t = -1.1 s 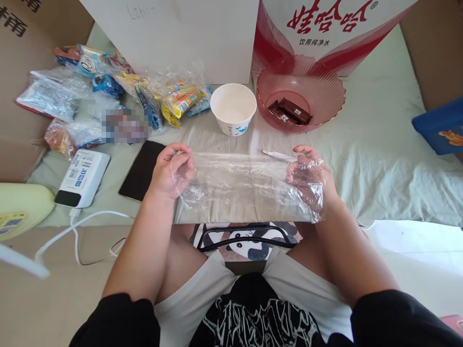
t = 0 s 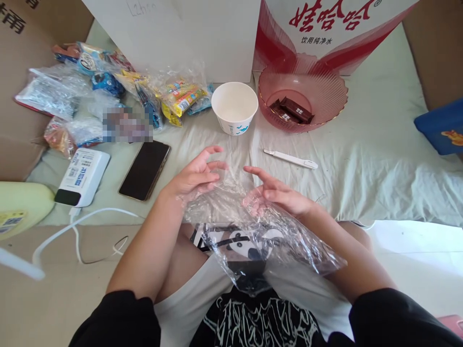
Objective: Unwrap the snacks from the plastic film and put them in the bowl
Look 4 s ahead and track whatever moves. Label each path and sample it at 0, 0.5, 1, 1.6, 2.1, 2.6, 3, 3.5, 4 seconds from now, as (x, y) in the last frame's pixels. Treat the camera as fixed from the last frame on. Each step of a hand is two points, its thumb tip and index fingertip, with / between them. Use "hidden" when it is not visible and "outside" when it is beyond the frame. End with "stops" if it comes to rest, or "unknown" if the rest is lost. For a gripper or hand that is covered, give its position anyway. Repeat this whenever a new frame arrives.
clear plastic film: (257, 229) (245, 197) (244, 204) (246, 187) (239, 187) (250, 177) (245, 178) (252, 160) (249, 176)
left hand: (220, 177)/(221, 151) (199, 152)/(224, 145) (233, 182)/(225, 153) (228, 179)/(228, 181) (225, 162)/(222, 163) (230, 181)/(229, 173) (232, 178)/(224, 173) (226, 166)/(218, 160) (248, 183)/(250, 172)
right hand: (259, 193)/(241, 171) (261, 175)/(263, 157) (267, 171)/(266, 167) (269, 174)/(267, 177) (255, 183)/(257, 181) (266, 172)/(266, 172) (262, 177)/(266, 175) (262, 176)/(269, 179) (252, 183)/(254, 185)

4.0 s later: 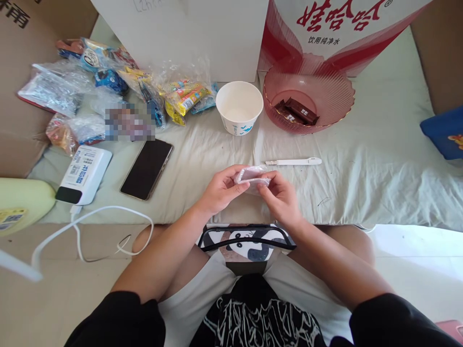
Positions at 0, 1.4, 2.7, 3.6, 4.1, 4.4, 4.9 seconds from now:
clear plastic film: (188, 84) (188, 84) (188, 84) (199, 69) (229, 173) (238, 184) (237, 183)
bunch of yellow snack bars: (188, 96) (188, 96) (188, 96) (193, 62) (217, 155) (234, 165) (239, 167)
left hand: (252, 184)/(254, 173) (250, 182)/(243, 176) (224, 167)/(222, 170) (210, 153)/(209, 156) (197, 138)/(209, 138) (215, 159)/(221, 151) (233, 159)/(238, 152)
right hand: (256, 184)/(257, 186) (257, 183)/(267, 184) (221, 104)/(226, 98) (198, 69)/(191, 61) (226, 181)/(213, 161) (253, 188)/(240, 176) (251, 194)/(234, 188)

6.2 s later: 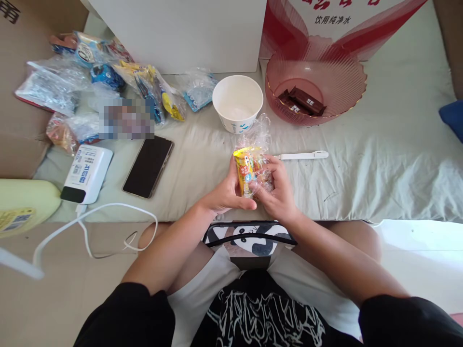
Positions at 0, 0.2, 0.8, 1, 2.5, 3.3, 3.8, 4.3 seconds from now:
clear plastic film: (252, 162) (249, 160) (251, 157) (247, 158) (227, 157) (241, 160) (236, 157) (202, 146)
bunch of yellow snack bars: (251, 171) (248, 167) (248, 166) (246, 167) (227, 158) (241, 159) (235, 156) (201, 145)
white utility knife: (302, 155) (302, 155) (302, 155) (302, 155) (295, 156) (266, 163) (253, 160) (245, 180)
left hand: (260, 204)/(253, 147) (261, 193)/(248, 152) (262, 194)/(254, 158) (260, 187)/(252, 160) (240, 158)/(219, 137) (253, 174)/(234, 153) (245, 169)/(226, 150) (214, 143)/(205, 130)
right hand: (248, 184)/(256, 173) (254, 186)/(257, 161) (255, 187)/(253, 181) (260, 195)/(252, 177) (296, 162)/(289, 148) (265, 170)/(253, 172) (259, 175)/(252, 185) (253, 188)/(258, 202)

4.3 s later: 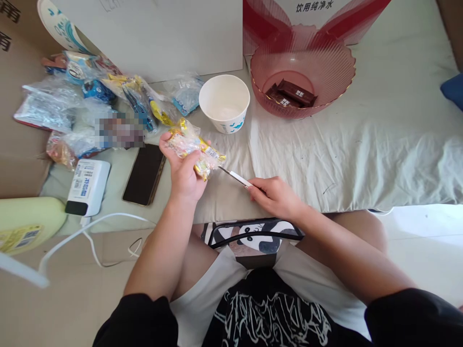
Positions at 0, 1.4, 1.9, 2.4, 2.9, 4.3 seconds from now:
clear plastic film: (192, 149) (234, 172) (230, 175) (220, 175) (217, 177) (236, 188)
bunch of yellow snack bars: (191, 149) (234, 167) (231, 172) (230, 181) (234, 188) (368, 31)
white utility knife: (240, 179) (285, 151) stops
left hand: (203, 146)/(194, 133) (206, 167)/(201, 149) (213, 163)/(208, 170) (219, 166)/(213, 161) (218, 165)/(210, 169) (226, 161)/(221, 169)
right hand: (249, 187)/(255, 201) (276, 175)/(267, 163) (249, 187)/(236, 179) (242, 184)/(227, 164) (244, 188)/(231, 170) (314, 82)/(333, 47)

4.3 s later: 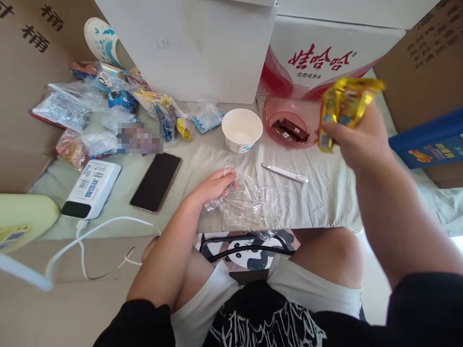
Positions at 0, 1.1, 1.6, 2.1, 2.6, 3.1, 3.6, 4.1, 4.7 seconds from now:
clear plastic film: (246, 200) (233, 195) (237, 182) (238, 183) (238, 180) (248, 182) (259, 193) (254, 188) (250, 190)
bunch of yellow snack bars: (347, 108) (304, 120) stops
left hand: (239, 176)/(233, 183) (240, 176)/(234, 182) (218, 163)/(217, 165) (232, 199)/(228, 190) (221, 190)/(222, 196) (219, 196)/(219, 196) (221, 185)/(214, 185) (221, 185)/(214, 186) (213, 176)/(213, 180)
right hand: (313, 129)/(325, 109) (269, 194)/(266, 194) (272, 198)/(268, 198) (274, 201)/(273, 205) (269, 209)/(268, 200) (290, 183)/(291, 187) (303, 194)/(297, 201) (291, 185)/(291, 196) (288, 175)/(288, 184)

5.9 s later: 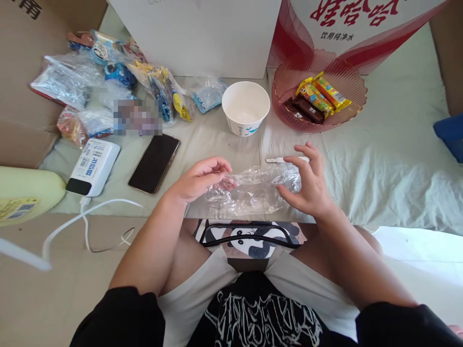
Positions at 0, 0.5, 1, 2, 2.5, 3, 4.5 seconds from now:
clear plastic film: (252, 190) (239, 200) (257, 169) (258, 205) (262, 173) (257, 175) (261, 177)
left hand: (229, 180)/(227, 174) (223, 162)/(223, 155) (249, 169)/(241, 155) (241, 187)/(239, 192) (253, 182)/(248, 166) (251, 175)/(245, 172) (262, 185)/(265, 176)
right hand: (276, 186)/(278, 162) (256, 212)/(271, 208) (269, 167)/(273, 160) (276, 193)/(278, 191) (270, 176)/(274, 184) (269, 178)/(271, 179) (263, 185)/(266, 184)

